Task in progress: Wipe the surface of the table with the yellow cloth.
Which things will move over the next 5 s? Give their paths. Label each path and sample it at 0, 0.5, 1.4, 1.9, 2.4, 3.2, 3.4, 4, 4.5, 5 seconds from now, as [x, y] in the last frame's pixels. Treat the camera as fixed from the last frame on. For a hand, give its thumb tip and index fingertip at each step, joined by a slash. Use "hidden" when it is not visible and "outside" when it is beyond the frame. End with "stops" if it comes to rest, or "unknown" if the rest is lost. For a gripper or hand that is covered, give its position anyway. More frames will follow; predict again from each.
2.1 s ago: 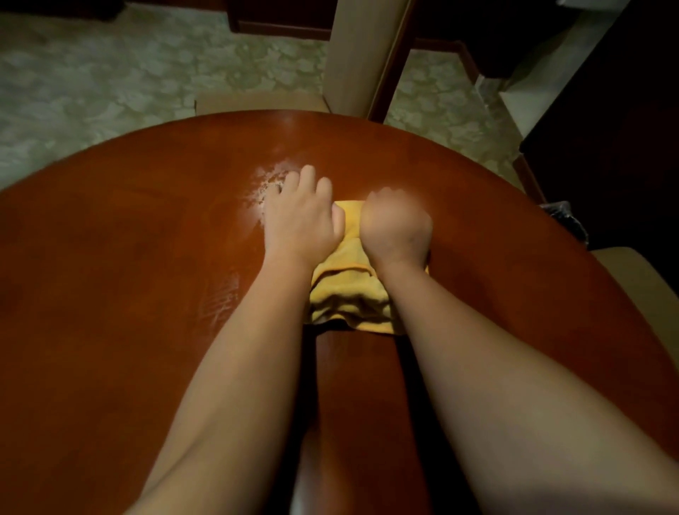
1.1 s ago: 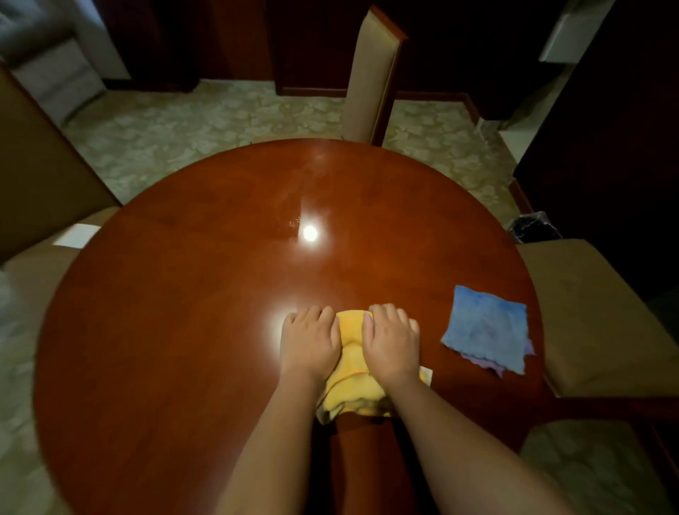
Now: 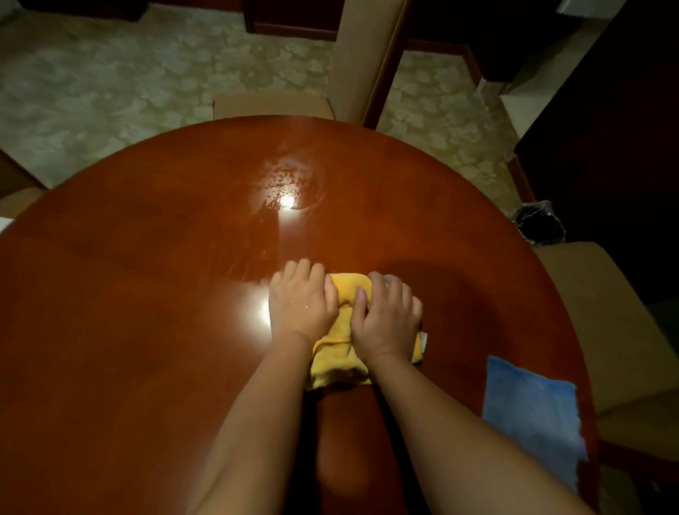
yellow cloth: [343, 327] [350, 266] [426, 293] [452, 312] [422, 214] [466, 263] [500, 312] [509, 309] [468, 217] [471, 217]
left hand: [325, 278]/[314, 286] [328, 224]/[319, 236] [408, 261]/[393, 262] [432, 277]/[417, 276] [405, 183]/[393, 189] [455, 231]/[437, 236] [491, 279]/[469, 281] [496, 271]/[477, 278] [460, 183]/[444, 191] [462, 186]/[446, 196]
right hand: [362, 288]/[371, 281] [363, 227]/[369, 225] [435, 259]/[431, 250] [460, 276]/[455, 262] [427, 182]/[426, 182] [475, 233]/[471, 226] [511, 282]/[506, 270] [521, 278]/[516, 265] [482, 189]/[480, 187] [485, 186]/[478, 185]

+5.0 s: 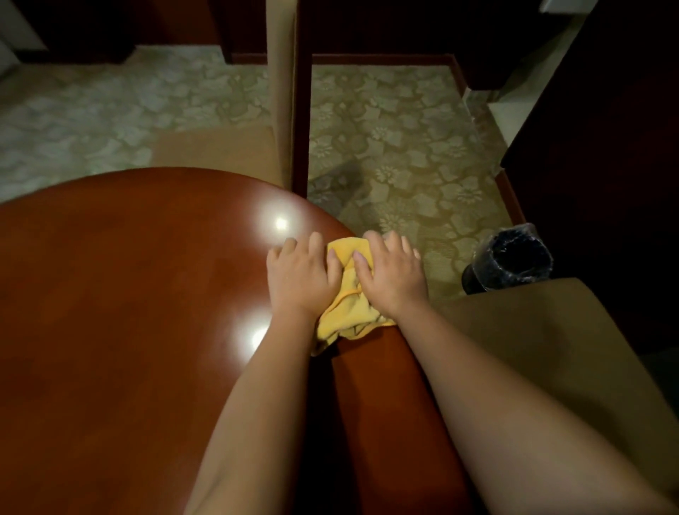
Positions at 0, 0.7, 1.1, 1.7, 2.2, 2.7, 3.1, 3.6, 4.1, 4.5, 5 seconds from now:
yellow cloth: [348, 290] [406, 508] [403, 471] [381, 311] [386, 331] [419, 471] [416, 395] [396, 347] [306, 480] [279, 390] [255, 274]
left hand: [328, 252]/[316, 263] [396, 464]/[373, 447] [389, 409]/[371, 410] [362, 265]/[353, 271] [369, 287]/[357, 296] [408, 417]/[390, 418] [401, 340]/[384, 344] [380, 301]/[365, 313] [274, 426]/[263, 435] [241, 339]/[234, 354] [219, 235]/[214, 252]
right hand: [358, 251]/[367, 243] [427, 483]/[440, 443] [424, 425]/[437, 406] [398, 271]/[406, 269] [404, 292]/[412, 286] [442, 426]/[456, 414] [439, 351]/[445, 342] [417, 303]/[428, 302] [319, 422]/[338, 405] [286, 334]/[305, 330] [257, 229]/[274, 230]

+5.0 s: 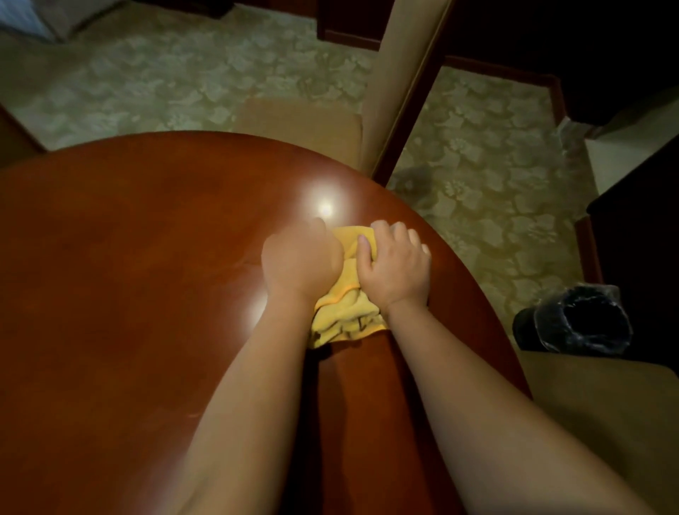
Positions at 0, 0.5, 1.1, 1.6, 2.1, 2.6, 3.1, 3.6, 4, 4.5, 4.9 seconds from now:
yellow cloth: [348, 284] [313, 382] outside [176, 501] [205, 272] [202, 219] [186, 380] outside outside outside [51, 392]
left hand: [323, 232]/[311, 249] [280, 326]/[269, 342] outside [126, 435]/[119, 453] [164, 224]/[162, 244] [157, 174]/[161, 196] [139, 326]/[135, 345] outside outside outside [6, 328]/[9, 340]
right hand: [365, 236]/[376, 239] [326, 325]/[345, 318] outside [188, 426]/[224, 408] [209, 223]/[231, 225] [197, 171]/[219, 171] [191, 324]/[219, 314] outside outside [48, 452]/[97, 426] [73, 332]/[113, 320]

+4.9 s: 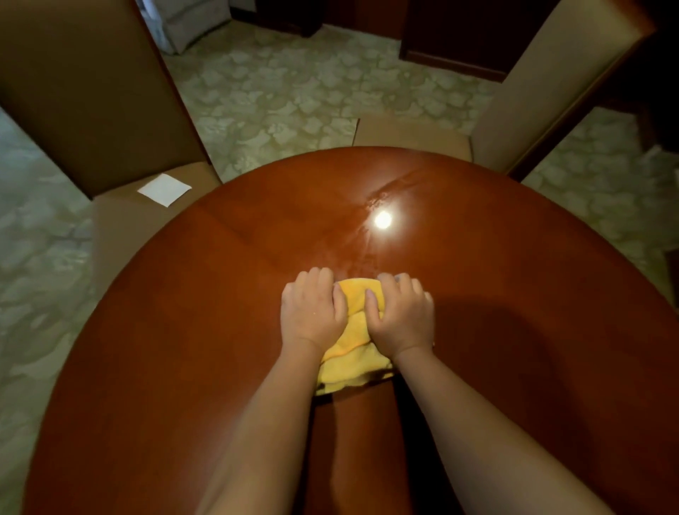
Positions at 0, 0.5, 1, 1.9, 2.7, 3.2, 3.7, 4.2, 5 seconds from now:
yellow cloth: [355, 333] [356, 237] [353, 239] outside [256, 429] [288, 330] [283, 310] [294, 272] [216, 296]
left hand: [334, 284]/[328, 293] [344, 193]/[338, 199] [340, 198]/[334, 205] [255, 489]/[244, 499] [253, 369]/[243, 375] [291, 280]/[282, 285] [278, 259]/[273, 270] [295, 224]/[289, 233] [224, 249]/[218, 252]
right hand: [371, 292]/[381, 288] [372, 204]/[384, 208] [366, 205]/[380, 207] [296, 507]/[319, 481] [284, 388]/[306, 384] [315, 298]/[335, 302] [309, 274]/[326, 277] [322, 246]/[334, 252] [243, 269]/[268, 276]

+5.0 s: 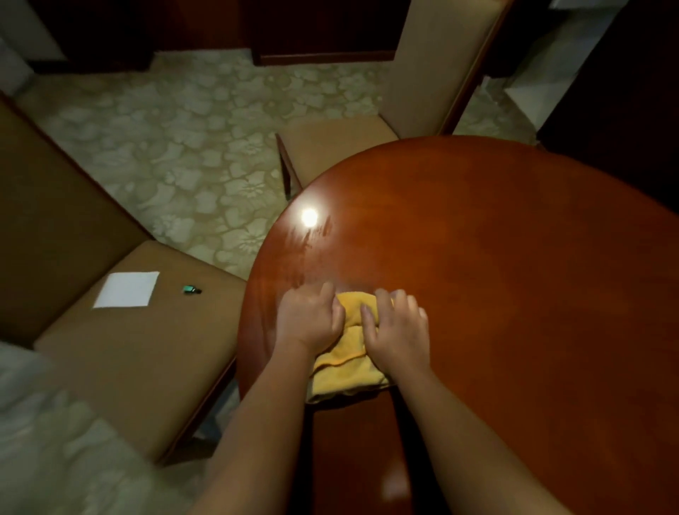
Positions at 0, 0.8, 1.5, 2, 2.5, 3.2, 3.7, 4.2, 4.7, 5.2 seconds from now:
yellow cloth: [351, 345] [303, 334] [308, 237] [281, 352] [277, 388] [326, 203] [337, 186] [318, 269] [318, 293] [389, 201]
left hand: [333, 300]/[323, 307] [283, 289]/[277, 296] [297, 198]/[288, 207] [266, 305]/[257, 314] [265, 335]/[256, 342] [319, 166]/[312, 175] [335, 151]/[326, 158] [314, 230]/[305, 236] [319, 252]/[309, 256] [395, 166]/[385, 171]
right hand: [366, 307]/[378, 303] [319, 291]/[332, 292] [324, 204]/[340, 210] [298, 314]/[318, 310] [297, 343]/[314, 343] [344, 172]/[355, 182] [356, 160]/[367, 169] [341, 238]/[354, 243] [341, 264]/[357, 269] [415, 178]/[422, 191]

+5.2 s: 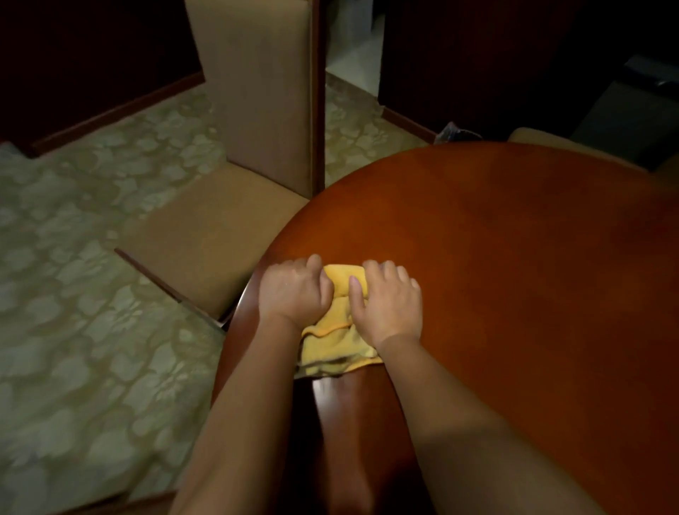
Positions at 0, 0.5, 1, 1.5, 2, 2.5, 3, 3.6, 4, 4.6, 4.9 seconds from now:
yellow cloth: [339, 320] [358, 217] [403, 174] [395, 198] [350, 314] [337, 500] [320, 364] [329, 238] [308, 326] outside outside
left hand: [319, 272]/[308, 280] [347, 175]/[337, 185] [401, 132]/[386, 143] [392, 158]/[378, 168] [330, 270]/[320, 279] [300, 436]/[291, 450] [289, 314]/[281, 328] [308, 198]/[301, 210] [281, 280]/[274, 295] outside outside
right hand: [355, 277]/[367, 278] [376, 180]/[385, 189] [425, 139]/[431, 153] [416, 166]/[425, 179] [368, 271]/[380, 271] [352, 438]/[367, 422] [330, 308]/[343, 304] [341, 196]/[355, 202] [320, 277]/[336, 276] outside outside

